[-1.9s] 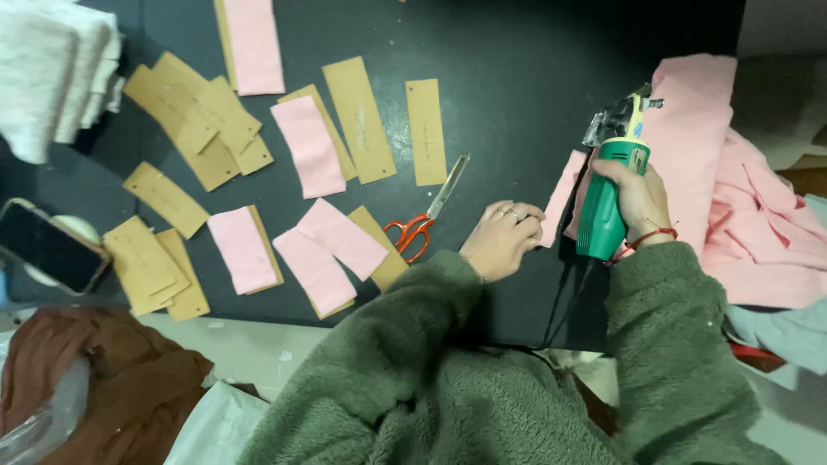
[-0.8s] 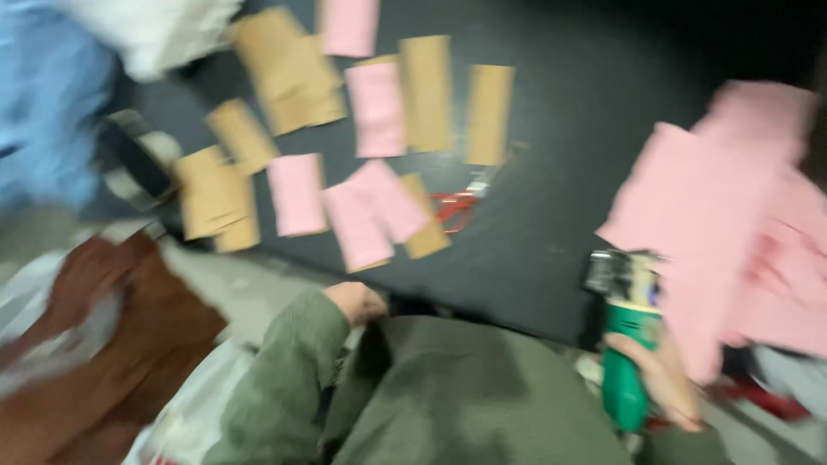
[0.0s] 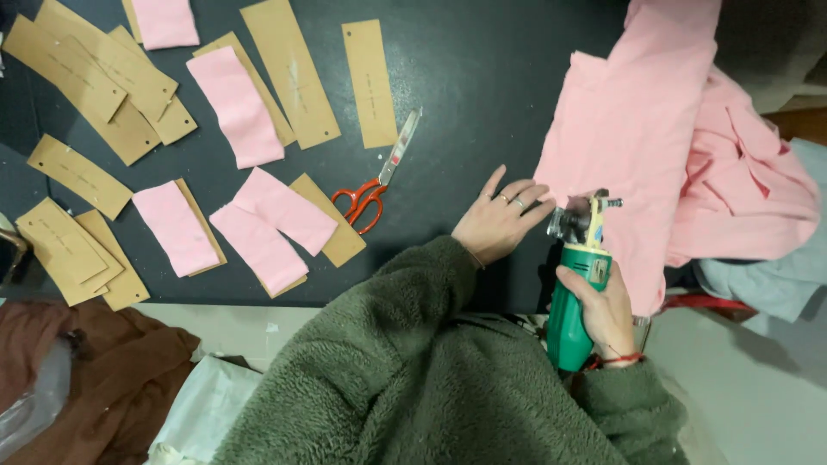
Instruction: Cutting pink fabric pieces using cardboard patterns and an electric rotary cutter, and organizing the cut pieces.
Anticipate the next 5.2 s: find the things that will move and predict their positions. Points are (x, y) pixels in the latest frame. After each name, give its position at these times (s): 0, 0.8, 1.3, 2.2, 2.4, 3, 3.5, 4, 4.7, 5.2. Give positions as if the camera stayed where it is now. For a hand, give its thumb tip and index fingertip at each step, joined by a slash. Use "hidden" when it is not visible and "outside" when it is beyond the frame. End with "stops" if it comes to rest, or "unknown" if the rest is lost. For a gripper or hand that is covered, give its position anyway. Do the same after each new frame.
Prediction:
green electric rotary cutter: (578, 287) (584, 235) (603, 198) (609, 189) (651, 223) (695, 168) (670, 155) (647, 153) (633, 153) (636, 187)
pink fabric rectangle: hidden hidden (572, 132) (567, 145) (554, 154) (553, 150) (550, 156) (541, 154) (522, 148) (493, 149)
left hand: (529, 221)/(550, 200) (529, 220)/(547, 201) (531, 220)/(547, 204) (532, 211)/(540, 203) (505, 209)/(513, 206) (502, 206)/(512, 202) (516, 212)/(513, 206) (505, 209)/(516, 199) (490, 203)/(505, 197) (461, 177)/(475, 159)
right hand: (564, 268)/(578, 258) (577, 229)/(586, 216) (594, 188)/(596, 186) (612, 152)/(610, 148) (630, 197)/(633, 165) (663, 182)/(651, 140) (642, 159)/(625, 117) (630, 146)/(611, 106) (605, 129)/(597, 85) (608, 143)/(591, 97)

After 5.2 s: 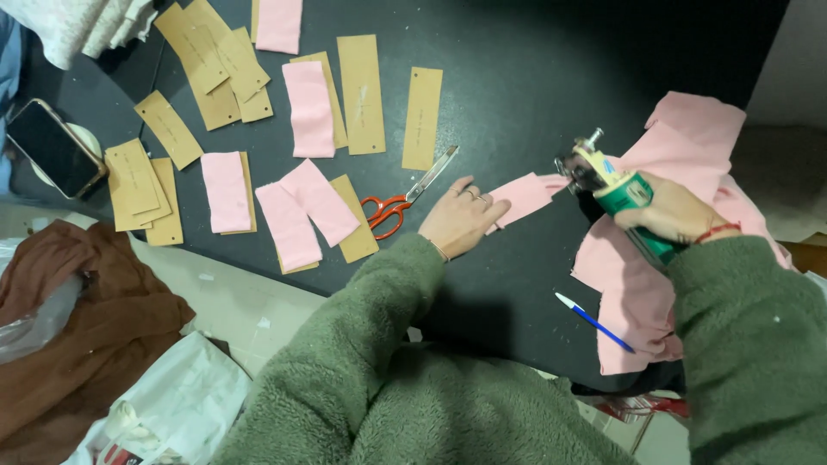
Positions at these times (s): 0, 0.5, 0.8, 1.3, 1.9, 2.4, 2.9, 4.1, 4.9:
green electric rotary cutter: (624, 198) (628, 283) (599, 380) (487, 291) (394, 188) (394, 188) (394, 188) hidden hidden
pink fabric rectangle: (521, 199) (506, 205) (472, 238) (453, 255) (454, 241) (460, 241) (430, 204) (387, 98) (388, 107)
pink fabric rectangle: (279, 23) (279, 23) (279, 23) (279, 23) (279, 23) (279, 23) (279, 23) (314, 17) outside
long cardboard pattern: (360, 94) (360, 94) (360, 94) (360, 94) (360, 94) (360, 94) (360, 94) (386, 54) (382, 65)
cardboard pattern: (255, 21) (255, 21) (255, 21) (255, 21) (255, 21) (255, 21) (255, 21) outside (310, 36)
left hand: (488, 216)/(504, 204) (479, 229)/(496, 203) (434, 280)/(455, 272) (436, 259)/(426, 241) (439, 271)/(423, 247) (435, 278)/(421, 256) (404, 235)/(398, 224) outside outside
right hand: (620, 220)/(612, 182) (625, 293)/(637, 259) (586, 358)/(610, 337) (516, 284)/(560, 265) (475, 209)/(481, 204) (488, 215)/(496, 204) (458, 172)/(469, 162) (388, 71)/(399, 48) (389, 77)/(398, 55)

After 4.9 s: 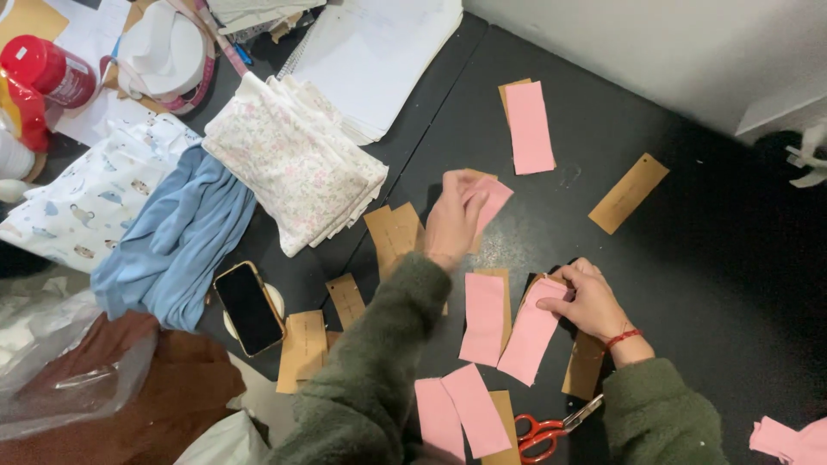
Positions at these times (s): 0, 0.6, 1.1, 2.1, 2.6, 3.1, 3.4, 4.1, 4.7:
pink fabric rectangle: (532, 331) (534, 342) (535, 335) (528, 346) (525, 344) (525, 350) (531, 361) (536, 440) (533, 416)
pink fabric rectangle: (483, 204) (456, 204) (456, 204) (456, 204) (461, 220) stops
pink fabric rectangle: (529, 127) (559, 181) (587, 148) (546, 203) (467, 209) (516, 183) (502, 204) stops
pink fabric rectangle: (483, 318) (483, 318) (483, 318) (483, 318) (483, 318) (483, 318) (473, 322) (467, 368) (454, 233)
long cardboard pattern: (534, 283) (531, 297) (539, 289) (532, 294) (529, 295) (531, 304) (542, 339) (573, 441) hidden
cardboard pattern: (476, 240) (465, 175) (465, 175) (465, 175) (474, 173) (487, 170) (475, 202) stops
cardboard pattern: (505, 99) (550, 221) (565, 198) (577, 171) (490, 190) (540, 158) (499, 176) stops
cardboard pattern: (507, 305) (507, 305) (507, 305) (507, 305) (507, 305) (507, 305) (507, 305) (472, 311) (477, 243)
left hand: (483, 198)/(470, 184) (558, 209)/(550, 199) (590, 146)/(589, 140) (523, 197)/(516, 188) (459, 229)/(440, 203) (512, 197)/(494, 177) (474, 299)/(466, 276) (457, 355)/(455, 341) (451, 223)/(438, 203)
right hand: (542, 306)/(554, 284) (542, 315)/(553, 298) (544, 311)/(557, 295) (537, 319)/(549, 299) (534, 320)/(545, 301) (535, 322)/(548, 308) (556, 346)/(563, 333) (572, 442)/(572, 431) (560, 405)/(560, 390)

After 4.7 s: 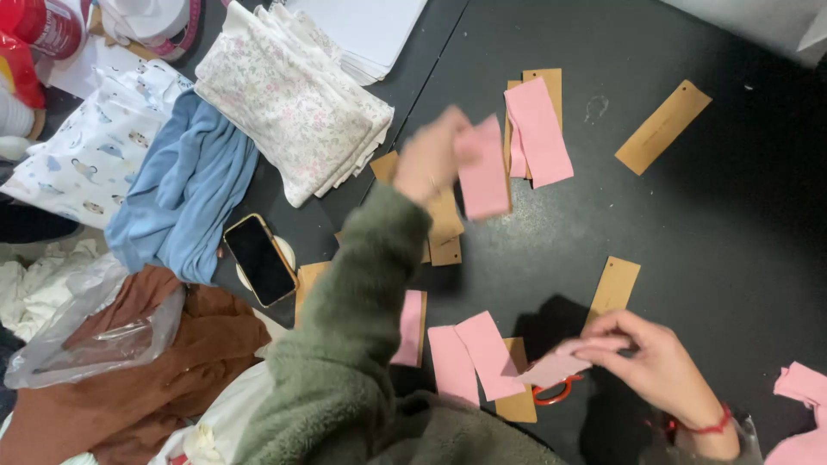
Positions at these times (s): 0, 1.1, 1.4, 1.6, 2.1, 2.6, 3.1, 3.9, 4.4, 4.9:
pink fabric rectangle: (562, 362) (543, 110) (507, 130) stops
pink fabric rectangle: (482, 168) (453, 129) stops
pink fabric rectangle: (491, 355) (491, 355) (491, 355) (480, 357) (558, 377) (487, 360) (546, 282) (533, 274) stops
pink fabric rectangle: (452, 366) (452, 366) (452, 366) (452, 366) (452, 366) (452, 366) (452, 366) (444, 371) (446, 376) (573, 170)
cardboard pattern: (517, 390) (517, 390) (517, 390) (517, 390) (517, 390) (477, 330) (528, 265) (501, 276) stops
cardboard pattern: hidden (435, 433) (435, 433) (435, 433) (435, 433) (435, 433) (435, 433) (442, 345) (447, 343) hidden
left hand: (478, 157)/(464, 135) (409, 336)/(407, 316) (434, 355)/(429, 346) (451, 355)/(446, 340) (419, 362)/(414, 362) (427, 369)/(418, 343) (434, 365)/(422, 343) (434, 327)/(441, 314) (434, 315)/(447, 309) (406, 337)/(390, 313)
right hand: (590, 351)/(591, 337) (542, 141)/(549, 115) (481, 291)/(495, 269) (467, 331)/(474, 303) (568, 389)/(579, 372) (499, 336)/(509, 304) (550, 256)/(560, 228) (463, 384)/(463, 377) (464, 377)/(465, 373) (588, 137)/(600, 122)

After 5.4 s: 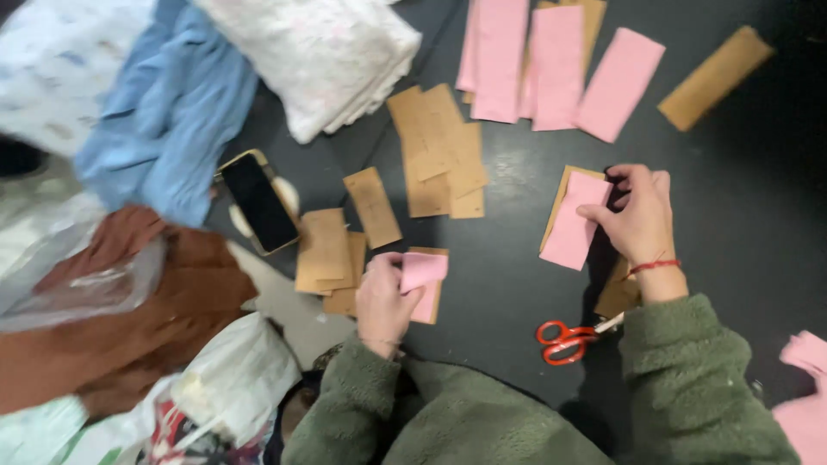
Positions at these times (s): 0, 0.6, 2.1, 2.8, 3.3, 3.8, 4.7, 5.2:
green electric rotary cutter: (715, 441) (715, 441) (715, 441) (715, 441) (715, 441) (715, 441) (651, 435) outside
red-handled scissors: (591, 332) (591, 332) (591, 332) (591, 332) (591, 332) (591, 332) (607, 350) (496, 354)
pink fabric rectangle: (576, 220) (520, 199) (520, 199) (520, 199) (522, 195) stops
pink fabric rectangle: (423, 282) (445, 276) (479, 324) (593, 218) (565, 204) (559, 214) stops
cardboard pattern: (557, 204) (503, 180) (503, 180) (503, 180) (504, 175) (517, 153) stops
cardboard pattern: (435, 278) (457, 298) (484, 271) (610, 187) (578, 174) stops
left hand: (420, 282)/(402, 261) (447, 283)/(442, 263) (462, 268)/(472, 257) (467, 287)/(471, 266) (515, 297)/(519, 231) (496, 320)/(491, 259) (535, 362)/(579, 347) outside
right hand: (579, 209)/(613, 173) (457, 269)/(467, 251) (492, 320)/(499, 307) (575, 235)/(592, 211) (538, 234)/(556, 206) (585, 322)/(607, 294) (590, 412)/(647, 420) outside

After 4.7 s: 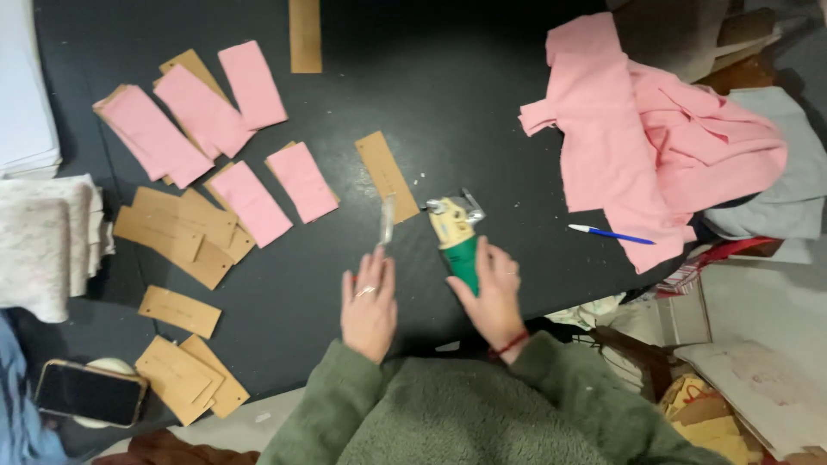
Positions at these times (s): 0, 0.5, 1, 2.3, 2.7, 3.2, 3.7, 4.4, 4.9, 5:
green electric rotary cutter: (460, 252) (449, 293) (421, 304) stops
red-handled scissors: (384, 243) (325, 333) stops
blue and white pen: (611, 234) (602, 266) (647, 286) (698, 267) hidden hidden hidden (526, 238) (507, 236) (501, 239)
large pink fabric: (646, 142) (646, 142) (618, 187) (561, 186) (519, 147) (560, 175) (531, 165) (489, 191) stops
short cardboard patterns, stacked: (177, 378) (177, 378) (177, 378) (177, 378) (177, 378) (177, 378) (177, 378) (197, 406) (252, 389) (255, 391)
left hand: (387, 299)/(387, 259) (470, 284)/(474, 261) (583, 220)/(556, 214) (466, 256)/(443, 236) (478, 231)/(455, 228) (521, 299)/(509, 280) (505, 322)/(503, 312) (233, 405)/(193, 435) (265, 409)/(230, 420) (269, 410)/(237, 420)
right hand: (449, 281)/(480, 241) (594, 271)/(585, 254) (653, 311)/(652, 274) (675, 268)/(678, 267) unknown

